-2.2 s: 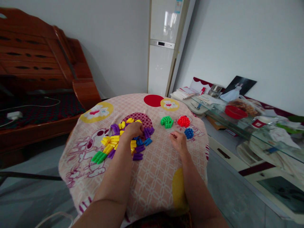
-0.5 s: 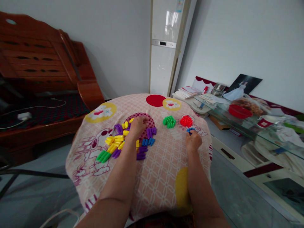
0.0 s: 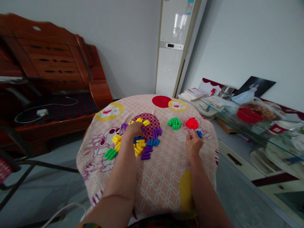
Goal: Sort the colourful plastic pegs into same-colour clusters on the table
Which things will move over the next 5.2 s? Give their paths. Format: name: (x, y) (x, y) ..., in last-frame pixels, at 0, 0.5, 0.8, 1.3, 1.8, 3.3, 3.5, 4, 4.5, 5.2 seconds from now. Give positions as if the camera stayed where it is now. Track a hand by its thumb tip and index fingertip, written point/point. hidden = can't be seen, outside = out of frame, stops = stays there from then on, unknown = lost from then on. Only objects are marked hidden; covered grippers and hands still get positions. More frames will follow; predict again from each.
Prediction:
blue ridged peg block: (139, 138) (140, 138) (145, 130) (172, 135) (174, 135) (201, 139) (200, 138) (200, 138) hidden hidden
blue ridged peg block: (135, 140) (137, 140) (142, 134) (169, 139) (172, 141) (173, 140) (173, 140) (177, 137) (189, 129) (195, 139)
left hand: (143, 135)/(146, 128) (142, 136)/(145, 133) (145, 128)/(146, 125) (172, 133)/(173, 130) (171, 140)/(172, 138) (173, 140)/(175, 137) (173, 139)/(175, 136) (174, 137)/(177, 134) (188, 132)/(190, 129) (196, 145)/(194, 137)
right hand: (189, 134)/(189, 132) (187, 134)/(186, 133) (187, 135)/(185, 133) (176, 134)/(173, 135) (176, 135)/(176, 137) (210, 136)/(205, 138) stops

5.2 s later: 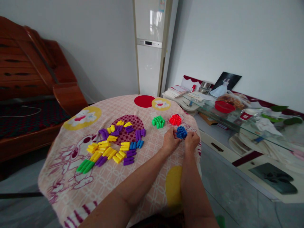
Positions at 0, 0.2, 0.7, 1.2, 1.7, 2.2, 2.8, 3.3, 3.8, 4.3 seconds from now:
blue ridged peg block: (140, 144) (140, 144) (140, 144) (140, 144) (140, 144) (140, 144) (140, 144) (143, 143) (146, 141) (149, 140)
left hand: (180, 141)/(177, 133) (180, 142)/(176, 134) (181, 142)/(178, 136) (178, 140)/(177, 137) (177, 139)/(177, 137) (176, 138)/(176, 137) (167, 141)/(166, 139) (141, 141)/(145, 140) (141, 146)/(146, 140) (150, 136)/(153, 132)
right hand: (192, 132)/(188, 134) (191, 132)/(188, 134) (191, 132)/(188, 134) (191, 132)/(188, 134) (191, 133)/(187, 134) (191, 132)/(187, 134) (175, 130)/(174, 135) (194, 131)/(189, 133) stops

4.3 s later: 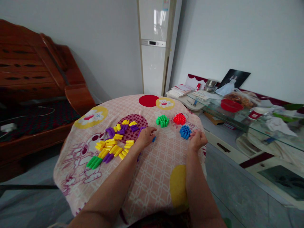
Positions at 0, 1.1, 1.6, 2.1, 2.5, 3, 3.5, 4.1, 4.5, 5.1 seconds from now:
blue ridged peg block: (153, 139) (178, 128) (180, 130) (181, 130) (181, 130) (181, 130) hidden hidden hidden hidden
blue ridged peg block: (138, 144) (138, 144) (138, 144) (138, 144) (143, 141) (174, 135) (181, 132) (180, 132) (180, 132) hidden
left hand: (154, 135)/(157, 131) (175, 128)/(179, 127) (178, 129)/(183, 126) (147, 137)/(147, 135) (143, 144)/(146, 142) (173, 134)/(177, 134) (177, 133)/(181, 130) (171, 140)/(175, 135) (158, 140)/(162, 135) (145, 136)/(146, 129)
right hand: (199, 131)/(194, 131) (199, 130)/(193, 131) (199, 130)/(193, 131) (198, 130)/(193, 131) (197, 130)/(192, 131) (197, 130)/(192, 131) (197, 129)/(192, 131) (197, 131)/(192, 132) (170, 134)/(169, 140) (163, 137)/(163, 141)

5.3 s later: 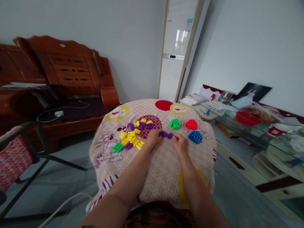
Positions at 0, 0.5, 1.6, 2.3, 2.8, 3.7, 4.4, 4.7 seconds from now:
purple ridged peg block: (170, 136) (168, 138) (178, 134) stops
purple ridged peg block: (165, 134) (166, 137) hidden (179, 144) (182, 145) (184, 134) (180, 135) (180, 135)
left hand: (160, 136)/(164, 132) (164, 139)/(168, 134) (168, 137)/(170, 134) (161, 137)/(162, 134) (161, 137)/(162, 135) (161, 137)/(162, 134) stops
right hand: (174, 138)/(173, 137) (169, 141)/(167, 135) (179, 136)/(179, 138) (183, 138)/(184, 138) (181, 147)/(181, 147) (186, 133)/(184, 133) (185, 132)/(182, 134) (186, 133)/(184, 136)

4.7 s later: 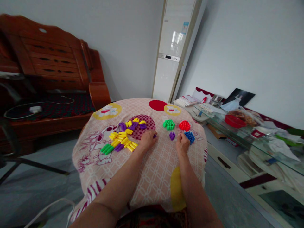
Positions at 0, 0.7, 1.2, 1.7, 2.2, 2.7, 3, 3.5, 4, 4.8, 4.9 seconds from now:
purple ridged peg block: (155, 136) (152, 137) (152, 137) (152, 137) (152, 137) (155, 136) (157, 135) (169, 137) (170, 137) (170, 138) hidden
purple ridged peg block: (143, 126) (149, 126) (171, 137) (172, 140) (172, 139) (172, 139) (172, 139) hidden hidden hidden hidden
left hand: (156, 137)/(157, 134) (153, 129)/(153, 126) (170, 136)/(172, 138) (168, 143)/(171, 141) (169, 142)/(171, 140) (157, 137)/(157, 132) (157, 138)/(158, 135) (166, 140)/(171, 134) (167, 141)/(171, 134) (141, 154)/(146, 148) (144, 151)/(148, 146)

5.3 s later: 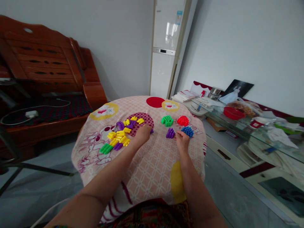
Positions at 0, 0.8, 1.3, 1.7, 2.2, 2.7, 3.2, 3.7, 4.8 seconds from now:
purple ridged peg block: (152, 131) (168, 132) (168, 133) hidden hidden hidden hidden hidden hidden
purple ridged peg block: (137, 149) (137, 149) (152, 130) (155, 128) (168, 131) (168, 131) hidden hidden hidden
purple ridged peg block: (133, 123) (133, 123) (133, 123) (133, 123) (133, 123) (133, 123) (143, 124) (153, 125) (165, 133)
left hand: (148, 134)/(150, 132) (166, 132)/(167, 131) (150, 132)/(152, 130) (156, 132)/(158, 129) (166, 129)/(168, 127) (151, 123)/(153, 119) (136, 126)/(135, 121) (155, 127)/(156, 124) (128, 122)/(128, 118)

